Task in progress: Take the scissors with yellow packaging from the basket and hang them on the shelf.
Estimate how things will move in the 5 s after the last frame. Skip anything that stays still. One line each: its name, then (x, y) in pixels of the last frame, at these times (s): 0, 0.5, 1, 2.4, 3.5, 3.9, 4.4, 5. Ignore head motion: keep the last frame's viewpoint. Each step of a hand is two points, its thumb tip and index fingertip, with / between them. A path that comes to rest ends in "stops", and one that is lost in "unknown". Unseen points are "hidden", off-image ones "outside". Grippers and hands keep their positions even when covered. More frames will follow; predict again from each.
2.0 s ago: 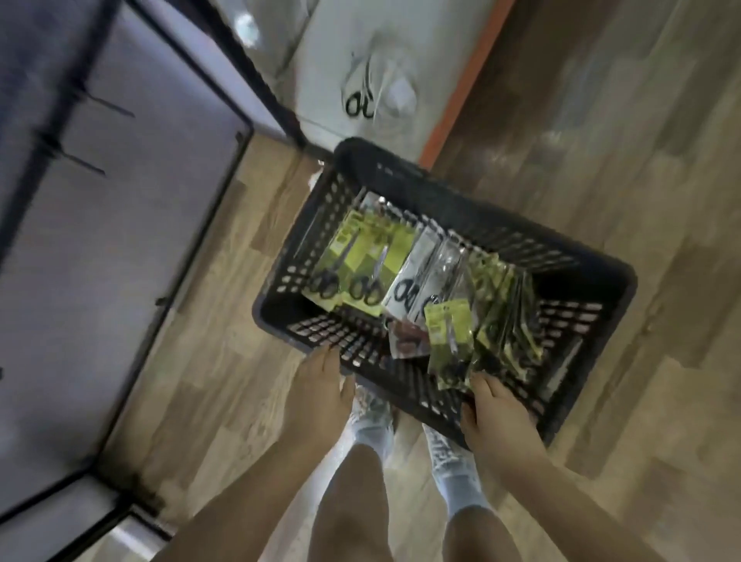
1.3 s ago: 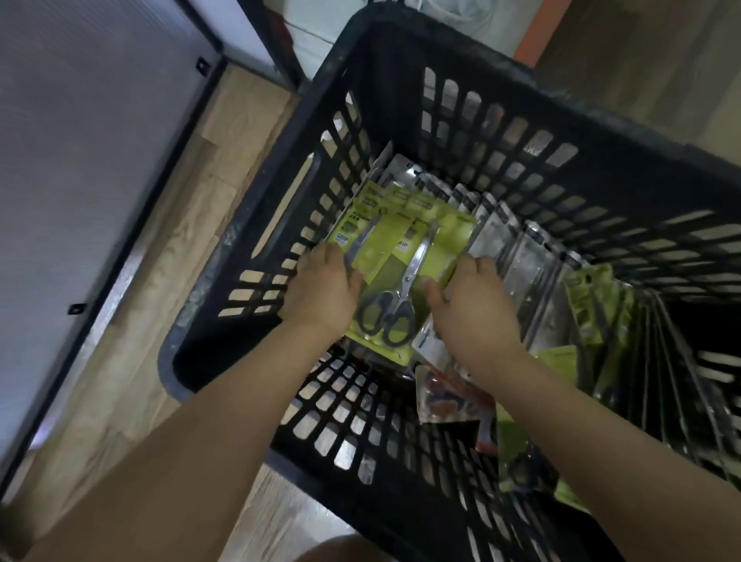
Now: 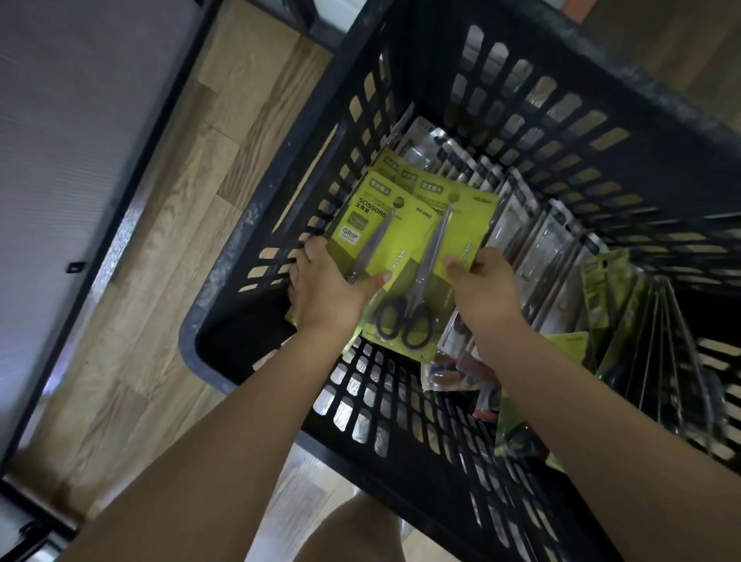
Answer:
scissors in yellow packaging: (431, 269) (496, 277) hidden hidden hidden hidden hidden hidden
scissors in yellow packaging: (365, 253) (291, 399) hidden hidden hidden hidden hidden hidden
left hand: (388, 271)/(327, 240) (308, 252)/(319, 268) unknown
right hand: (451, 251)/(464, 270) (543, 238)/(537, 222) unknown

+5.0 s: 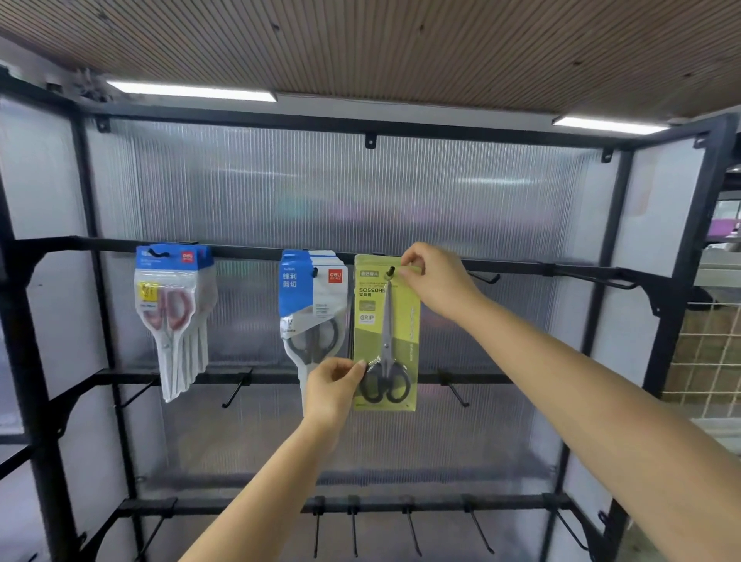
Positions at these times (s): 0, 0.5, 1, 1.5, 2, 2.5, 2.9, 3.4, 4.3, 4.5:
left hand: (363, 361)/(363, 370) (364, 353)/(359, 365) (373, 392)/(355, 377) (619, 509)/(597, 482) outside outside outside outside outside outside
right hand: (399, 266)/(400, 264) (401, 284)/(400, 259) (450, 314)/(449, 285) (677, 492)/(672, 454) outside outside outside outside outside outside

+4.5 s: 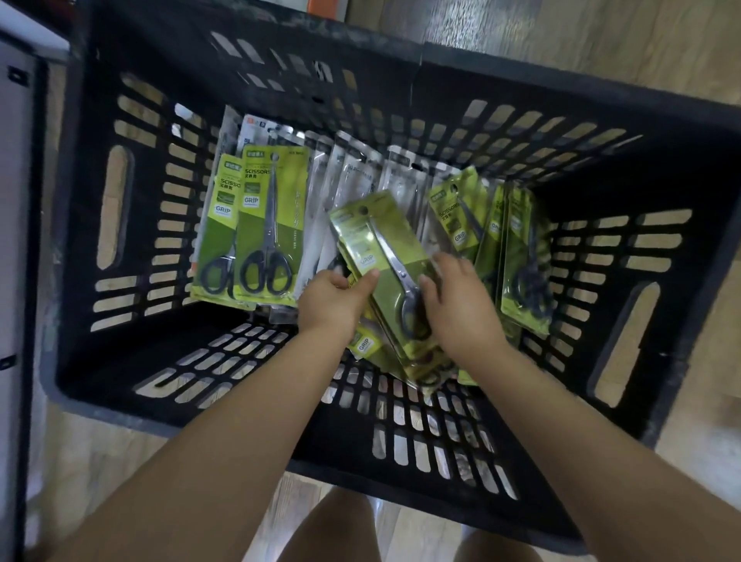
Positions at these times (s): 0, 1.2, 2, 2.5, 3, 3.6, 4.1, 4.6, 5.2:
scissors in yellow packaging: (527, 261) (431, 276) hidden hidden hidden hidden hidden hidden hidden
scissors in yellow packaging: (391, 276) (370, 282) hidden hidden hidden hidden hidden hidden hidden
right hand: (425, 270)/(432, 250) (439, 283)/(440, 273) unknown

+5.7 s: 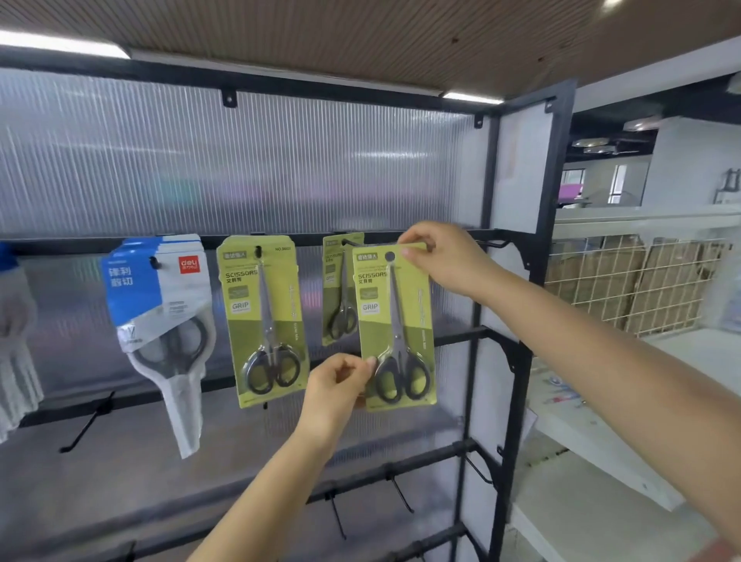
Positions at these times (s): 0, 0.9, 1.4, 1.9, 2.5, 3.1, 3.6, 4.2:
scissors in yellow packaging: (395, 327) (354, 295) (344, 287) (347, 282) stops
left hand: (372, 358)/(373, 375) (336, 317)/(336, 330) (326, 309)/(323, 321) (379, 329)/(352, 315) outside/(621, 549) outside outside outside
right hand: (400, 244)/(391, 240) (381, 256)/(372, 232) (370, 260)/(361, 222) (420, 298)/(418, 262) outside/(713, 529) outside outside outside

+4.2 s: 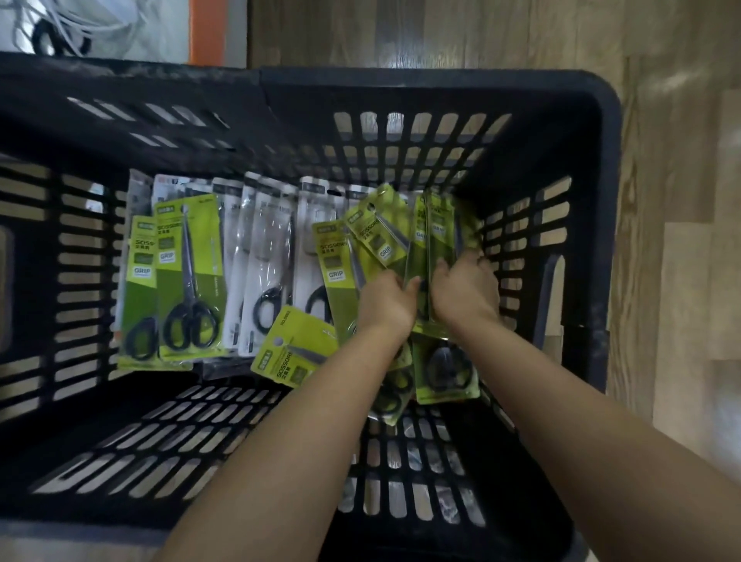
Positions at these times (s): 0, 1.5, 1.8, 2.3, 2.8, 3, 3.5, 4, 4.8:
scissors in yellow packaging: (454, 249) (382, 299) hidden hidden hidden hidden hidden hidden hidden
scissors in yellow packaging: (354, 284) (253, 306) hidden hidden hidden hidden hidden hidden hidden
left hand: (417, 271)/(408, 290) (241, 307)/(248, 301) unknown
right hand: (447, 254)/(464, 251) (348, 295)/(406, 268) unknown

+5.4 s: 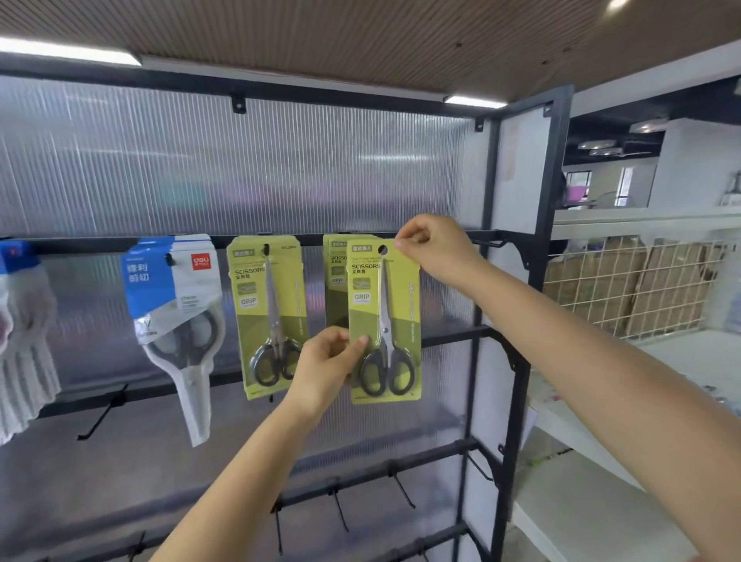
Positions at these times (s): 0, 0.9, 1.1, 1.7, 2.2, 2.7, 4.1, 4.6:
scissors in yellow packaging: (384, 320) (358, 292) (355, 288) (354, 290) (351, 290) hidden hidden hidden
left hand: (366, 336)/(367, 345) (339, 306)/(336, 317) (336, 302)/(332, 314) (338, 302)/(308, 305) (465, 378)/(439, 371) outside outside outside
right hand: (395, 238)/(394, 238) (383, 261)/(376, 229) (377, 263)/(375, 242) (390, 277)/(389, 237) (504, 372)/(507, 337) outside outside outside

